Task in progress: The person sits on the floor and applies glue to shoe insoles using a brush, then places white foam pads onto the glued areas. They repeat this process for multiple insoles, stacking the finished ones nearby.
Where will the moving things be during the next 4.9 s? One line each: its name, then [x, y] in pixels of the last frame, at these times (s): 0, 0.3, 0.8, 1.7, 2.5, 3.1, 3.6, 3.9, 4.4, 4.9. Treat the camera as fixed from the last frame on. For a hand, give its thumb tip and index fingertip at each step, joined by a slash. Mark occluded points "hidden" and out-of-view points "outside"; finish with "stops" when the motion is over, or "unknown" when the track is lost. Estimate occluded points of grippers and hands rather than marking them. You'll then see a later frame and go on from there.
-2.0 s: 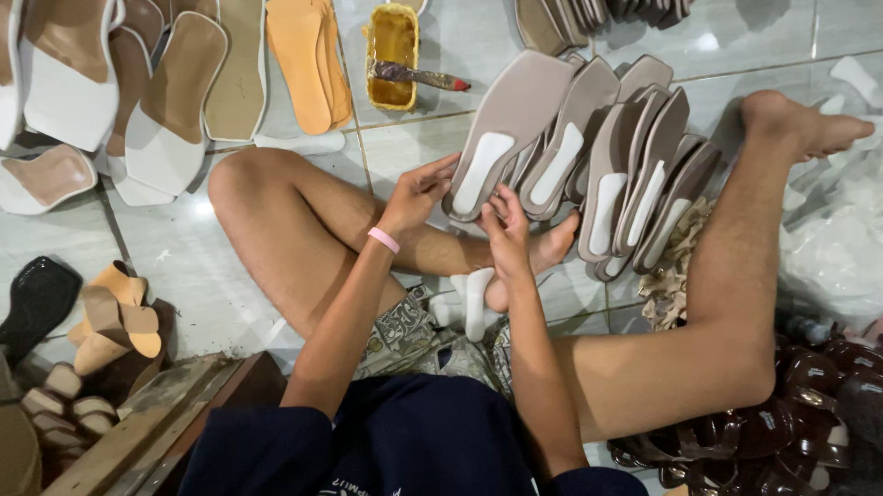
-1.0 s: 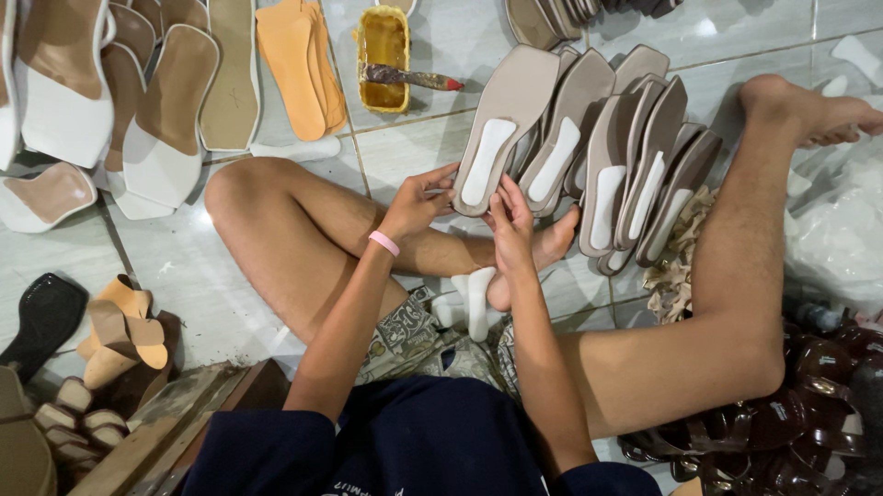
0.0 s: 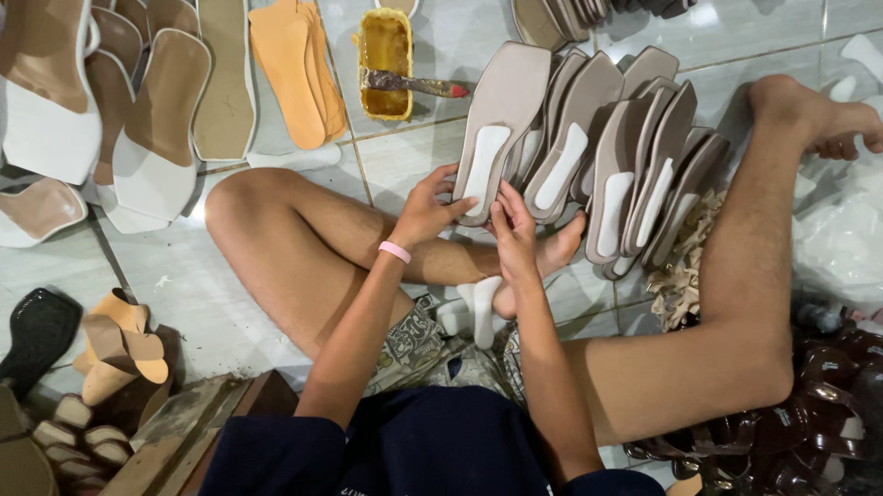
grey insole with white foam pad: [498, 132] [498, 131] [500, 130] [504, 135] [584, 150] [574, 150] stops
bunch of plain grey insoles: hidden hidden hidden hidden hidden outside outside outside [599, 91] [523, 185]
left hand: [475, 201]/[463, 164] [472, 201]/[461, 171] [474, 199]/[464, 171] [472, 201]/[467, 179] [540, 211]/[519, 195] [474, 201]/[425, 136] [482, 204]/[433, 134] [483, 200]/[434, 129] [486, 172]/[435, 112] [500, 257]/[493, 198]
right hand: [493, 203]/[497, 179] [493, 205]/[497, 182] [494, 204]/[500, 180] outside outside/[861, 147] [508, 79]/[573, 1] outside outside [661, 124]/[669, 59] [547, 187]/[511, 137]

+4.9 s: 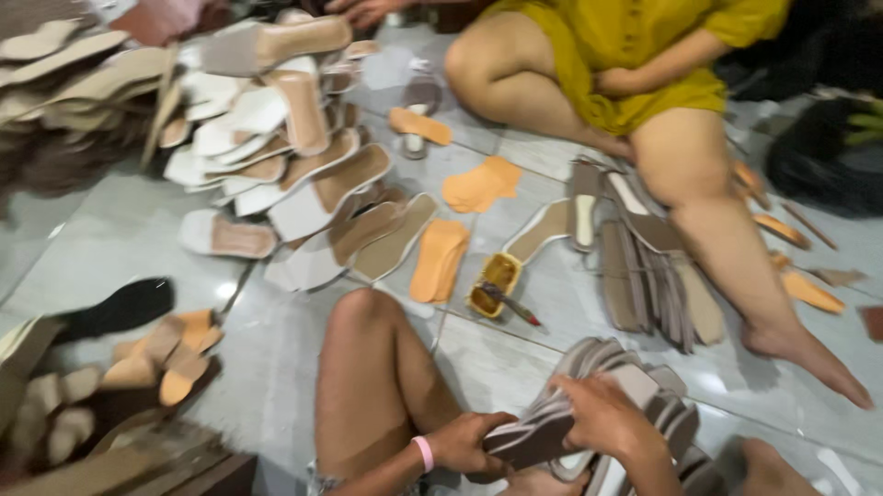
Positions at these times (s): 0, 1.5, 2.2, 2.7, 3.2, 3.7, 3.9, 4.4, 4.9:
bunch of plain grey insoles: [552, 423] hidden [530, 359] stops
grey and tan insole: [276, 44] [276, 44] [330, 92] [402, 204] [447, 277] [481, 308] [480, 313] [479, 318] [471, 321]
left hand: [507, 477]/[519, 424] [331, 335]/[299, 321] [328, 337]/[297, 323] [313, 315]/[294, 310] [450, 316]/[453, 301] [468, 343]/[473, 338] [469, 331]/[470, 332] [462, 321]/[467, 327] [454, 315]/[461, 318]
right hand: [569, 435]/[554, 384] [364, 57]/[386, 51] [411, 173]/[418, 159] [435, 301]/[452, 284] [452, 369]/[471, 350] [485, 374]/[484, 355] [486, 377]/[483, 359] [480, 384]/[479, 369] [474, 384]/[472, 369]

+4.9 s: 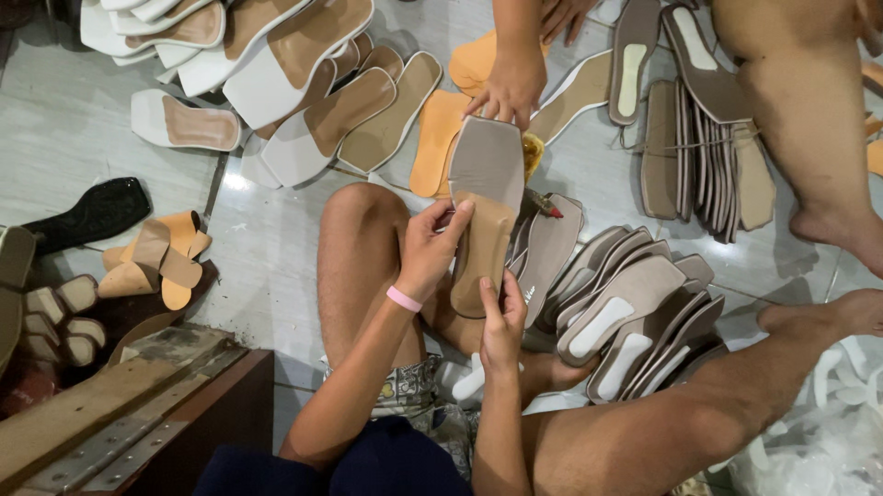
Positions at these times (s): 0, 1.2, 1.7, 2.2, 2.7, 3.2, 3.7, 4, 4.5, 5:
grey and tan insole: [484, 216] [493, 219] [498, 219] [504, 219] [509, 219] [510, 218] [514, 219] [508, 219] [490, 225] [479, 225]
left hand: [465, 208]/[473, 209] [474, 212]/[480, 214] [477, 224]/[484, 229] [477, 237]/[488, 227] [493, 259]/[493, 236] [497, 257]/[492, 232] [503, 263]/[500, 244] [500, 258]/[496, 241] [475, 229]/[464, 238] [484, 236]/[485, 233]
right hand: [488, 281]/[485, 264] [493, 281]/[489, 265] [499, 280]/[497, 264] [504, 284]/[504, 269] [523, 281]/[506, 273] [509, 280]/[503, 267] [508, 281]/[503, 270] [506, 282]/[503, 270] [485, 276]/[486, 293] [486, 271]/[477, 278]

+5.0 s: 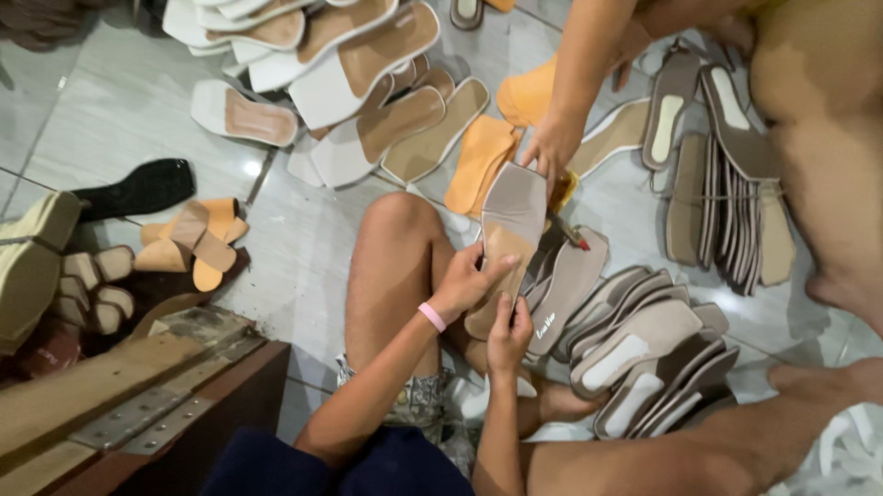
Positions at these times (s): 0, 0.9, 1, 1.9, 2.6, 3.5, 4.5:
grey and tan insole: [506, 249] [523, 248] [527, 249] [535, 261] [531, 262] [561, 267] [577, 261]
left hand: [512, 260]/[511, 257] [521, 234]/[523, 239] [526, 235]/[525, 241] [542, 253]/[540, 243] [538, 253]/[533, 248] [530, 301]/[529, 268] [530, 322]/[529, 298]
right hand: [507, 295]/[497, 300] [508, 302]/[500, 299] [509, 304]/[503, 301] [517, 308]/[512, 307] [517, 310]/[511, 304] [555, 316]/[533, 319] [547, 308]/[540, 299]

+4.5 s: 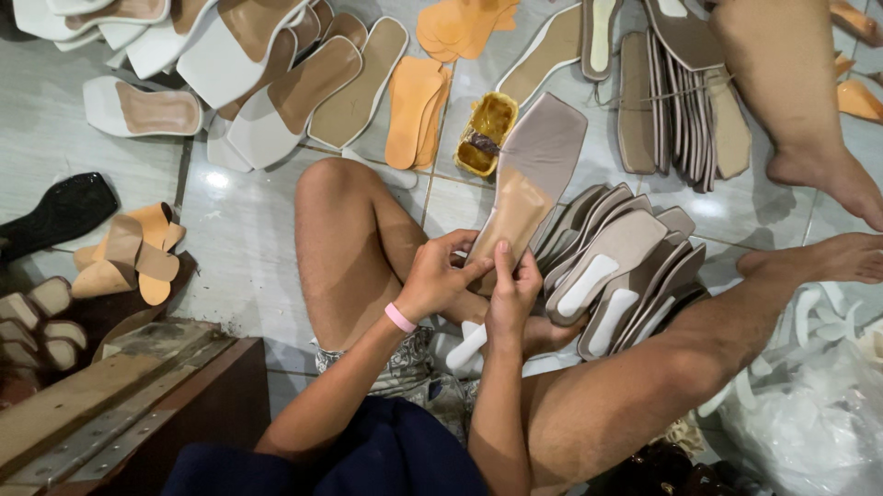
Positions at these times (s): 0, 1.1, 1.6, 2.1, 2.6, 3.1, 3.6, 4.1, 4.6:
grey and tan insole: [527, 190] [502, 186] [494, 176] [479, 169] [448, 171] [447, 162] [396, 161] [406, 115] [355, 85]
left hand: [491, 262]/[487, 238] [479, 271]/[470, 231] [473, 257]/[464, 224] [460, 252]/[451, 218] [431, 186]/[432, 177] [419, 175]/[425, 171] [384, 191]/[376, 173] [291, 187]/[284, 191] [296, 197]/[287, 194]
right hand: [506, 245]/[499, 238] [481, 247]/[482, 232] [490, 243]/[482, 231] [477, 237]/[468, 219] [461, 238]/[450, 220] [445, 240]/[440, 221] [419, 234]/[409, 221] [423, 173]/[414, 164] [379, 183]/[383, 173]

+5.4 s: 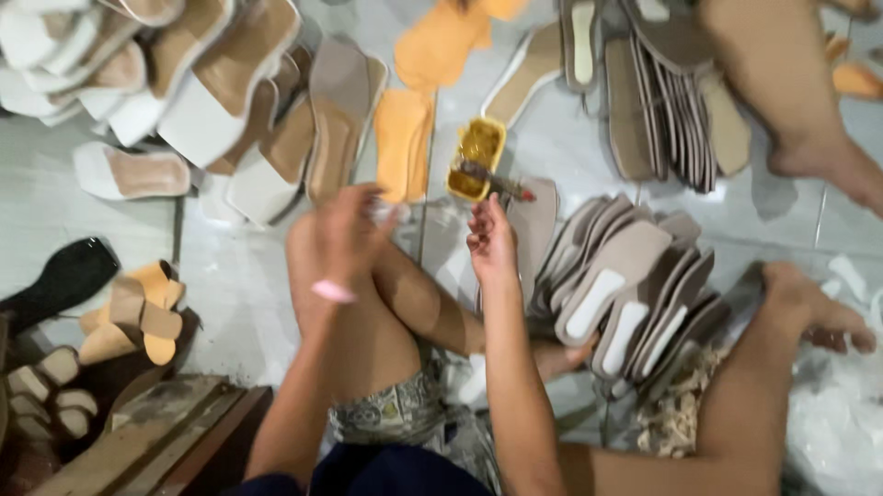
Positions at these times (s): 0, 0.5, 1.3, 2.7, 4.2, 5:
glue brush with red-tipped handle: [497, 180] [499, 180] [498, 151] [649, 212] [544, 269] [534, 318]
left hand: [392, 213]/[375, 193] [470, 211]/[450, 161] [476, 214]/[451, 163] [461, 206]/[440, 163] [526, 226]/[542, 194] [525, 225]/[543, 193]
right hand: [496, 194]/[483, 201] [504, 178]/[495, 192] [491, 160]/[499, 153] [681, 231]/[665, 223] [552, 290]/[547, 270] [543, 336]/[534, 316]

